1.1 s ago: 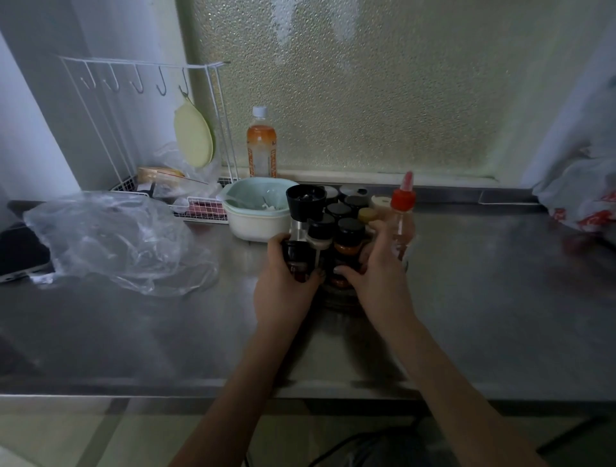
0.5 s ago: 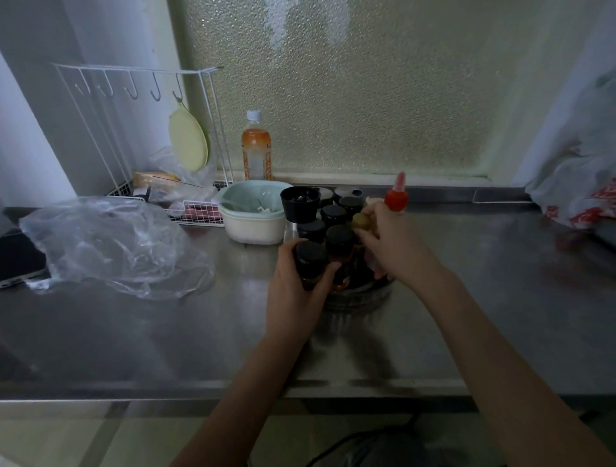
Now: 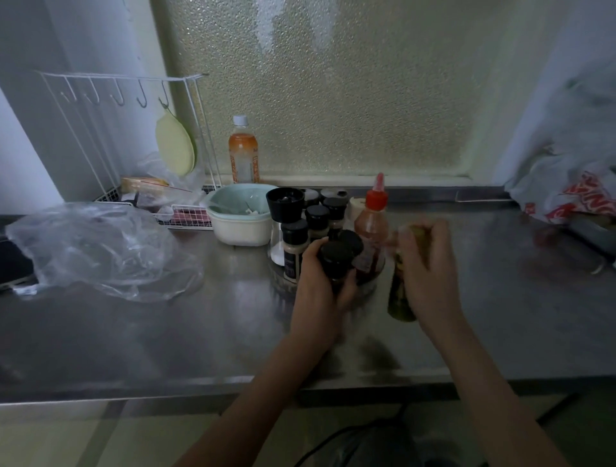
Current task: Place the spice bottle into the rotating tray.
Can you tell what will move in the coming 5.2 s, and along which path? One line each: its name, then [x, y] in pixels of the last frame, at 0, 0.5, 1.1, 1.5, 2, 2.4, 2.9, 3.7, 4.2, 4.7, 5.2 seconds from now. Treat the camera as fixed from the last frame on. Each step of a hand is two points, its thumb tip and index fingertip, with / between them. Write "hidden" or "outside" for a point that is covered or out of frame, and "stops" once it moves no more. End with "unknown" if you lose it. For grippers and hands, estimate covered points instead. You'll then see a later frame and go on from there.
black-capped spice bottle with dark label: [335, 265] [340, 248] [327, 225] [316, 229] [325, 245] [322, 245] [323, 244] [322, 247] [322, 253] [322, 253] [329, 252]
yellow-capped oil bottle: [408, 274] [402, 306] [395, 285] [359, 245] [357, 245] [356, 245] [369, 242] [349, 249] [347, 253] [349, 252] [356, 251]
black-capped red spice jar: [350, 250] [350, 255] [350, 259] [341, 235] [340, 231] [341, 227] stops
black-capped beige spice jar: [295, 250] [295, 250] [295, 250] [295, 250] [295, 250] [295, 250] [295, 250] [295, 250] [281, 245] [297, 249] [302, 246]
left hand: [353, 271]/[334, 238] [358, 261]/[338, 223] [336, 236]/[323, 196] [331, 239]/[304, 193] [336, 258]/[312, 218] [333, 262]/[310, 233] [335, 255]/[313, 246] [326, 262]/[306, 243] [296, 247]/[270, 231] [296, 265]/[283, 248] [326, 295]/[318, 288]
right hand: [397, 228]/[402, 230] [367, 270]/[358, 252] [344, 255]/[357, 233] [338, 233]/[332, 203] [351, 227]/[335, 201] [350, 221]/[347, 194] [358, 221]/[366, 213] [333, 241]/[343, 202] [335, 266]/[355, 256] [341, 272]/[356, 261] [350, 287]/[355, 287]

